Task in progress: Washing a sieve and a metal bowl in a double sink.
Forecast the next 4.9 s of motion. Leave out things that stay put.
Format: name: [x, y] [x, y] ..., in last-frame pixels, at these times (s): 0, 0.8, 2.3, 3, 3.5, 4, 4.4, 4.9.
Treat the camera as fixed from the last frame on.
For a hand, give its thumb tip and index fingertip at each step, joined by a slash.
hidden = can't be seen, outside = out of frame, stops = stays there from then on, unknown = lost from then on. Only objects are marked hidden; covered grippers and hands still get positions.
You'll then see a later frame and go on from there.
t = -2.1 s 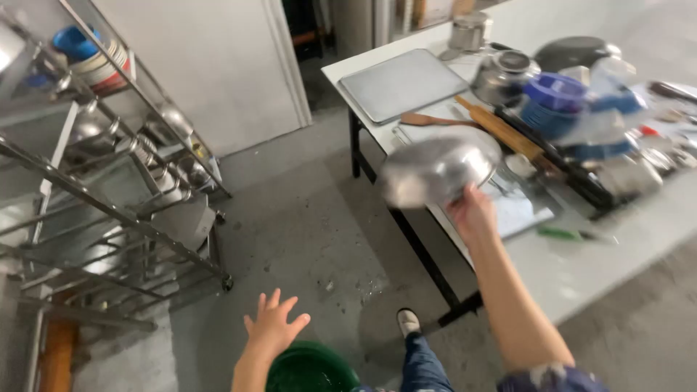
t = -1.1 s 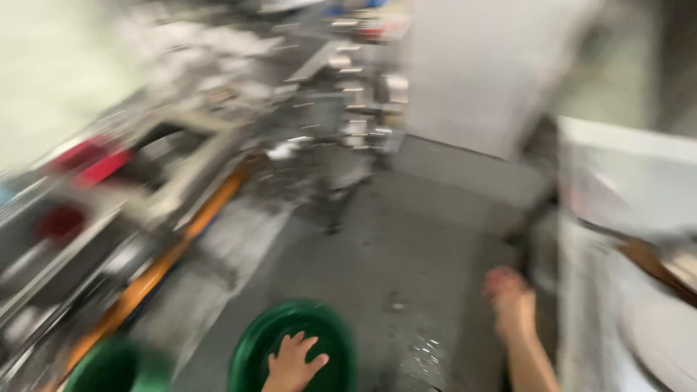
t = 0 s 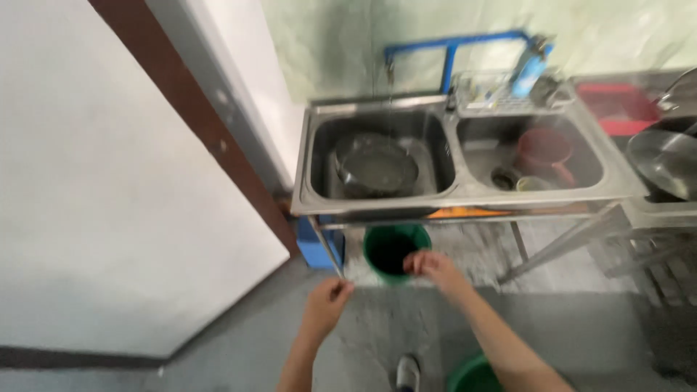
round metal sieve: [379, 170] [398, 142] [432, 106] [421, 106] [418, 100] [411, 96] [406, 93] [418, 86]
yellow sponge: hidden hidden [498, 127] [405, 117] [414, 94] [431, 106] [401, 91] [411, 150]
left hand: [352, 287]/[350, 289] [356, 155]/[357, 159] [399, 105]/[409, 111] [389, 111]/[400, 115] [387, 104]/[398, 110] [381, 100]/[394, 104] [392, 99]/[395, 117] [395, 97]/[401, 109]
right hand: [420, 268]/[420, 272] [406, 174]/[404, 175] [505, 128]/[505, 117] [413, 117]/[412, 113] [414, 104]/[413, 97] [429, 112]/[431, 107] [405, 96]/[406, 89] [416, 147]/[408, 147]

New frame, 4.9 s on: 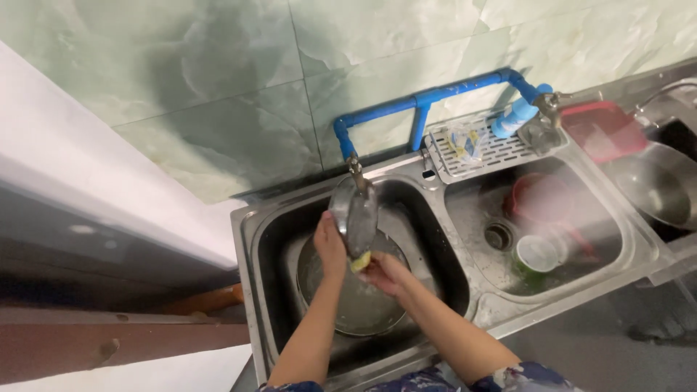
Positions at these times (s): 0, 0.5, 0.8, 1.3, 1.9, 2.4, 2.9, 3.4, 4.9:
round metal sieve: [355, 217] [355, 228] [362, 241] [355, 217] [367, 219] [364, 228] [361, 236] [353, 227] [357, 275]
yellow sponge: [362, 261] [368, 209] [386, 194] [409, 222] [375, 222] [336, 222] [360, 232] [380, 240] [559, 247]
left hand: [323, 216]/[337, 226] [344, 216]/[343, 229] [326, 220]/[333, 238] [314, 214]/[330, 207] [333, 226]/[332, 217] [328, 234]/[326, 227] [324, 230]/[322, 224] [330, 225]/[320, 216] [334, 290]/[318, 271]
right hand: [367, 256]/[357, 256] [370, 222]/[369, 209] [386, 197]/[390, 191] [417, 216]/[410, 219] [350, 229]/[354, 223] [343, 234]/[339, 223] [366, 271]/[365, 268] [382, 249]/[377, 244] [385, 253]/[383, 242]

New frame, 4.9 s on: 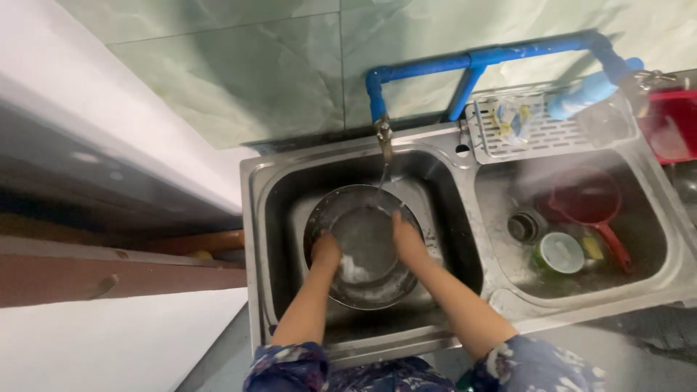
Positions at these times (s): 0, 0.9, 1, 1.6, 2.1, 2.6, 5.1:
round metal sieve: [365, 244] [401, 197] [390, 200] [368, 201] [403, 198] [362, 188] outside
left hand: [339, 255]/[325, 233] [365, 198]/[356, 160] [363, 197]/[352, 157] [347, 191]/[332, 181] [385, 167]/[375, 160] [320, 154]/[323, 164] outside
right hand: [397, 227]/[397, 215] [442, 188]/[440, 176] [432, 193]/[427, 181] [389, 167]/[393, 158] [436, 170]/[431, 160] [405, 191]/[404, 168] outside

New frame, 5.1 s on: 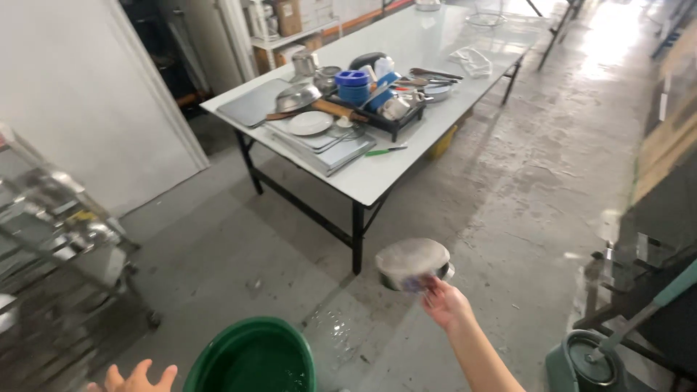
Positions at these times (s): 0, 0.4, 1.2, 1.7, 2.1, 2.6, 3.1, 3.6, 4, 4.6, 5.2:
round metal sieve: [414, 264] [445, 233] [410, 167] [410, 167] hidden hidden hidden hidden hidden hidden hidden
left hand: [171, 372]/[141, 369] [248, 314]/[227, 310] unknown
right hand: [437, 277]/[432, 278] [462, 242]/[458, 243] [378, 212]/[388, 192] [330, 234]/[324, 217] outside outside outside outside outside outside outside

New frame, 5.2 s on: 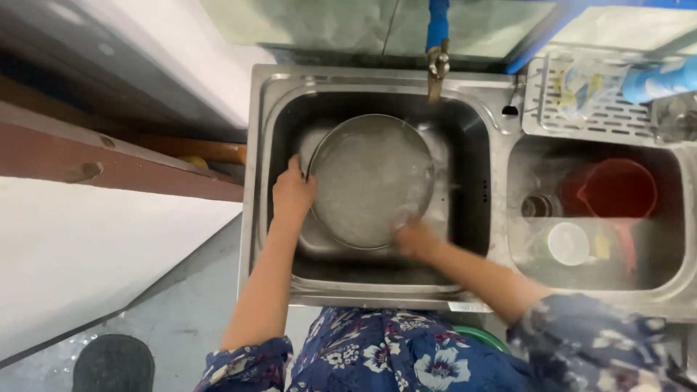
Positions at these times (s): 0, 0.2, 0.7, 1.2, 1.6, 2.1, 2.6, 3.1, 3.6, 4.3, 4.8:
large deep metal bowl: [370, 181] [375, 177] [374, 181] [375, 182] [375, 179] [378, 176] [382, 171] [380, 177] [375, 180] [369, 176] [371, 176]
left hand: [312, 181]/[299, 156] [328, 215]/[307, 201] [315, 205]/[304, 193] [320, 206]/[308, 196] [316, 203]/[308, 190] [326, 210]/[306, 184] [331, 208]/[308, 184] [332, 217]/[313, 193] [313, 187]/[307, 170] [311, 186]/[303, 171] [314, 191]/[304, 170]
right hand: [392, 257]/[390, 248] [343, 249]/[331, 226] [384, 249]/[382, 240] [381, 244]/[374, 234] [405, 231]/[407, 228] [329, 193]/[322, 169] [338, 203]/[332, 189] [316, 173]/[316, 157] [407, 235]/[413, 216] [394, 219]/[389, 220] [353, 228]/[347, 222]

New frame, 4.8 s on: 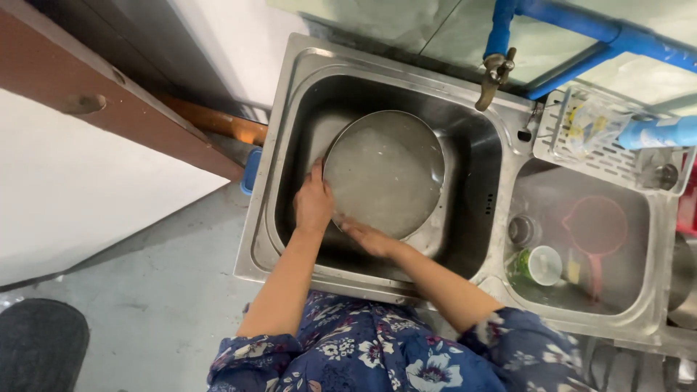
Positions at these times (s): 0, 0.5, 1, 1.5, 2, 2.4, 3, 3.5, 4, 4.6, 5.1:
left hand: [325, 181]/[319, 158] [326, 178]/[322, 155] [328, 179]/[324, 156] [328, 179]/[323, 157] [328, 180]/[325, 156] [329, 179]/[325, 155] [334, 177]/[327, 151] [346, 214]/[322, 186] [342, 212]/[324, 191] [338, 215]/[341, 220] [342, 221]/[345, 217]
right hand: [352, 225]/[345, 217] [420, 238]/[420, 230] [443, 199]/[444, 182] [441, 194]/[446, 187] [446, 177]/[447, 192] [437, 134]/[445, 130] [440, 134]/[439, 128] [418, 211]/[417, 211] [413, 209]/[411, 204] [419, 220]/[424, 230] [350, 201]/[346, 189]

